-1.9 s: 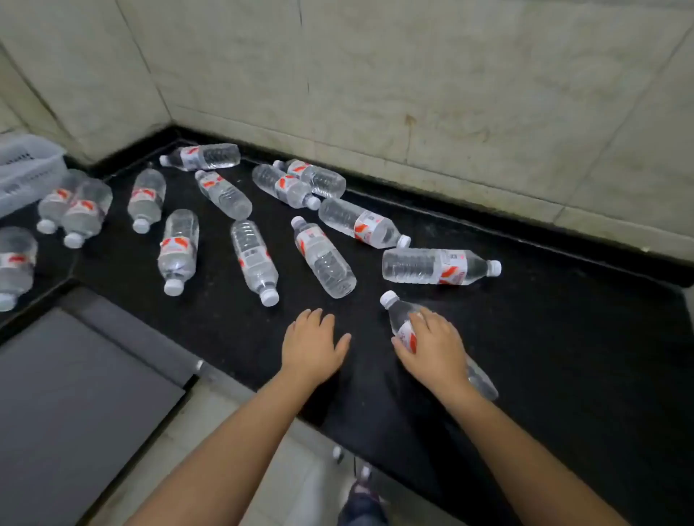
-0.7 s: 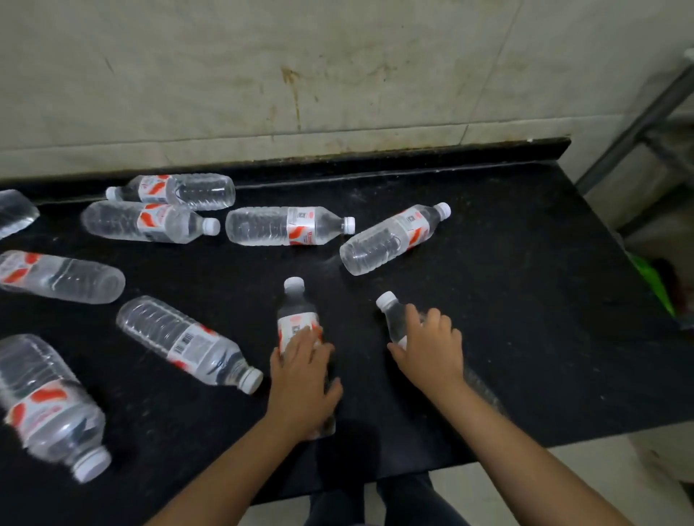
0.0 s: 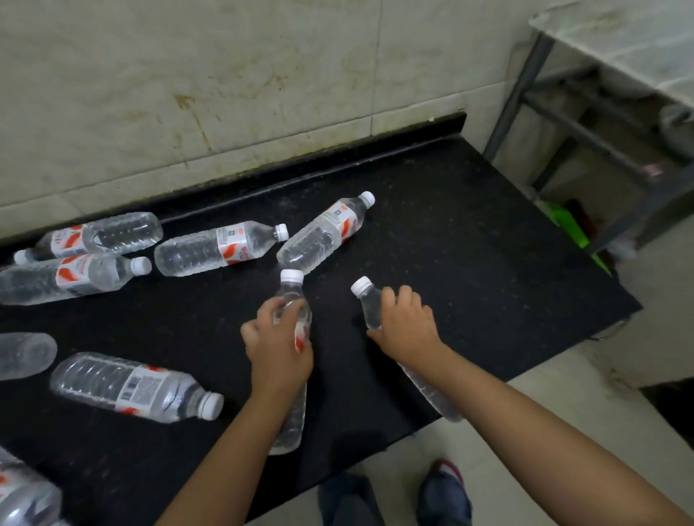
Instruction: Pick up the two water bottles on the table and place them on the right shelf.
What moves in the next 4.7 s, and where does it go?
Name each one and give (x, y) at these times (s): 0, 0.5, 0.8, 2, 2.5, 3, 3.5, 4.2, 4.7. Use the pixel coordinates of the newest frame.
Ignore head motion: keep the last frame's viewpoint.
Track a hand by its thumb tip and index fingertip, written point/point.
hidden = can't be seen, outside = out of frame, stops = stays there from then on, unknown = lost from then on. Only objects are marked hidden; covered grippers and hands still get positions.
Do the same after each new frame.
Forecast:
clear water bottle with white cap: (406, 349) outside outside outside outside outside outside outside outside
clear water bottle with white cap: (287, 361) (645, 240) outside outside outside outside outside outside outside
left hand: (301, 337)/(300, 301) (598, 226)/(623, 176) outside outside outside outside outside outside outside
right hand: (365, 325)/(383, 288) (678, 221)/outside outside outside outside outside outside outside outside

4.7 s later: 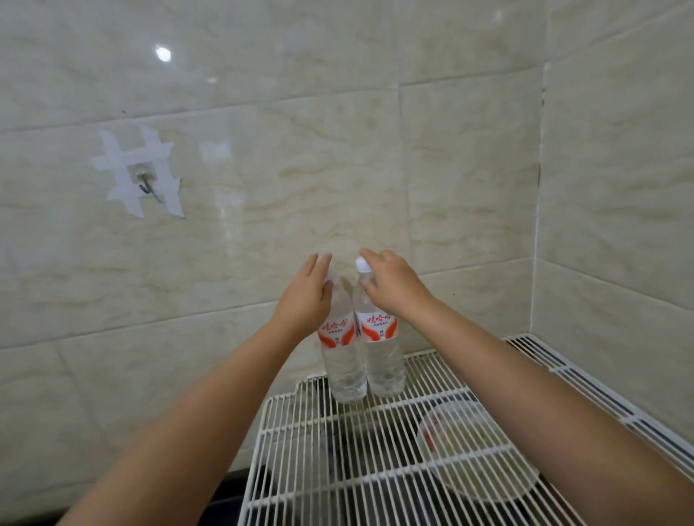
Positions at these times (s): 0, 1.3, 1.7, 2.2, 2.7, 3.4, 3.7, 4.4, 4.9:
clear water bottle with white cap: outside outside outside outside outside outside outside hidden (462, 443)
clear water bottle with white cap: hidden hidden outside outside outside outside outside hidden (250, 457)
right hand: (362, 276)/(359, 247) outside outside outside outside outside outside unknown

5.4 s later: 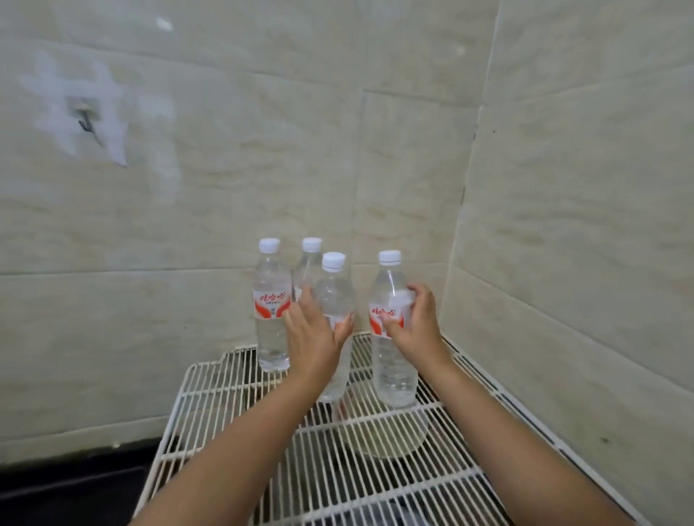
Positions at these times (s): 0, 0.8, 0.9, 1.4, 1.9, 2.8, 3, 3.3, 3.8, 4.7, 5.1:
clear water bottle with white cap: (393, 330) (420, 338) (417, 339) (419, 340) (416, 318) (385, 296) (385, 297) (391, 295) (403, 303) hidden hidden
clear water bottle with white cap: (331, 329) (347, 333) (345, 333) (346, 332) (363, 312) (353, 298) (354, 298) (360, 296) (367, 305) hidden hidden
left hand: (359, 311)/(304, 273) (357, 264)/(339, 240) (358, 264)/(340, 246) (358, 267)/(334, 260) (370, 254)/(358, 240) (358, 250)/(343, 244) (357, 252)/(346, 243) (343, 242)/(342, 240) (134, 321)/(107, 276) unknown
right hand: (381, 317)/(406, 286) (395, 265)/(408, 247) (389, 266)/(406, 256) (402, 272)/(406, 260) (403, 258)/(403, 245) (371, 248)/(375, 233) (372, 249)/(374, 235) (386, 258)/(382, 240) (184, 303)/(208, 258) unknown

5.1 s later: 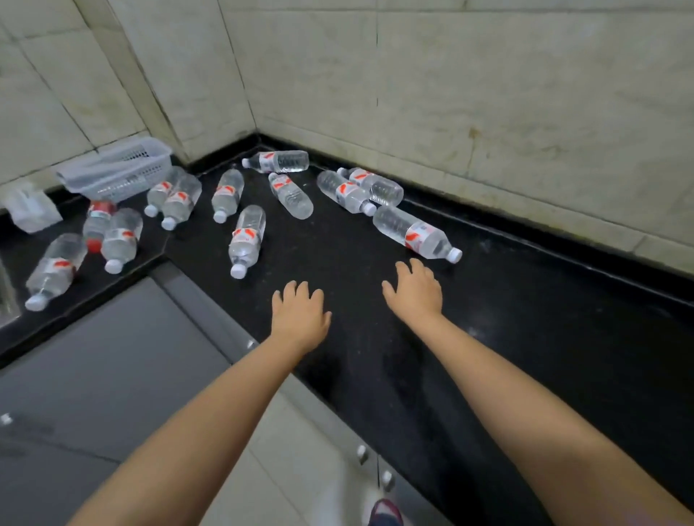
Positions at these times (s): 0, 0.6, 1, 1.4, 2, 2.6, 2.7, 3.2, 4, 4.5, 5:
clear water bottle with white cap: (415, 234) (416, 234) (423, 246) (397, 273) (385, 305) (406, 339) (404, 337) (399, 329) (404, 313) outside hidden
clear water bottle with white cap: (345, 192) (345, 192) (345, 193) (343, 204) (345, 268) (342, 258) (341, 254) (343, 261) (355, 256) (653, 332) hidden
left hand: (329, 308)/(317, 291) (331, 221)/(332, 208) (346, 197)/(363, 181) (353, 209)/(362, 198) (370, 243)/(359, 244) (342, 257)/(350, 239) (342, 249)/(351, 233) (347, 262)/(356, 241) (372, 251)/(374, 225) outside/(691, 265) unknown
right hand: (386, 281)/(399, 263) (391, 224)/(406, 211) (388, 234)/(407, 211) (379, 267)/(371, 245) (371, 285)/(367, 283) (395, 310)/(414, 313) (392, 306)/(413, 309) (387, 283)/(422, 289) (407, 266)/(446, 259) outside unknown

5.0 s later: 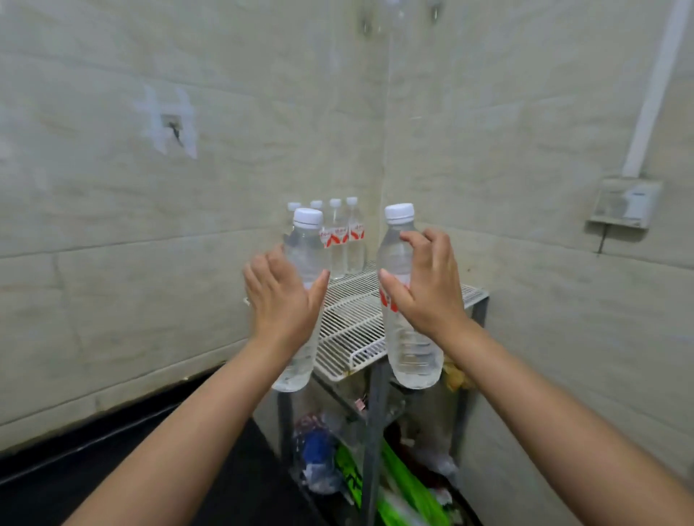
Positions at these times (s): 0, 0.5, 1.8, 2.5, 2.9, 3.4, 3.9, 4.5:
clear water bottle with white cap: (408, 297) (395, 240) (349, 242) (343, 243) stops
clear water bottle with white cap: (300, 300) (344, 241) (317, 251) (321, 248) (318, 247) (320, 247) stops
left hand: (319, 271)/(275, 256) (374, 210)/(316, 209) (319, 211)/(306, 204) (320, 211)/(307, 201) (316, 211)/(304, 201) (321, 211)/(304, 204) (323, 221)/(308, 199) (320, 221)/(311, 196)
right hand: (381, 268)/(400, 232) (380, 223)/(389, 205) (333, 210)/(347, 213) (335, 210)/(326, 199) (327, 206)/(321, 196) (328, 207)/(325, 198) (332, 223)/(328, 199) (330, 219)/(332, 197)

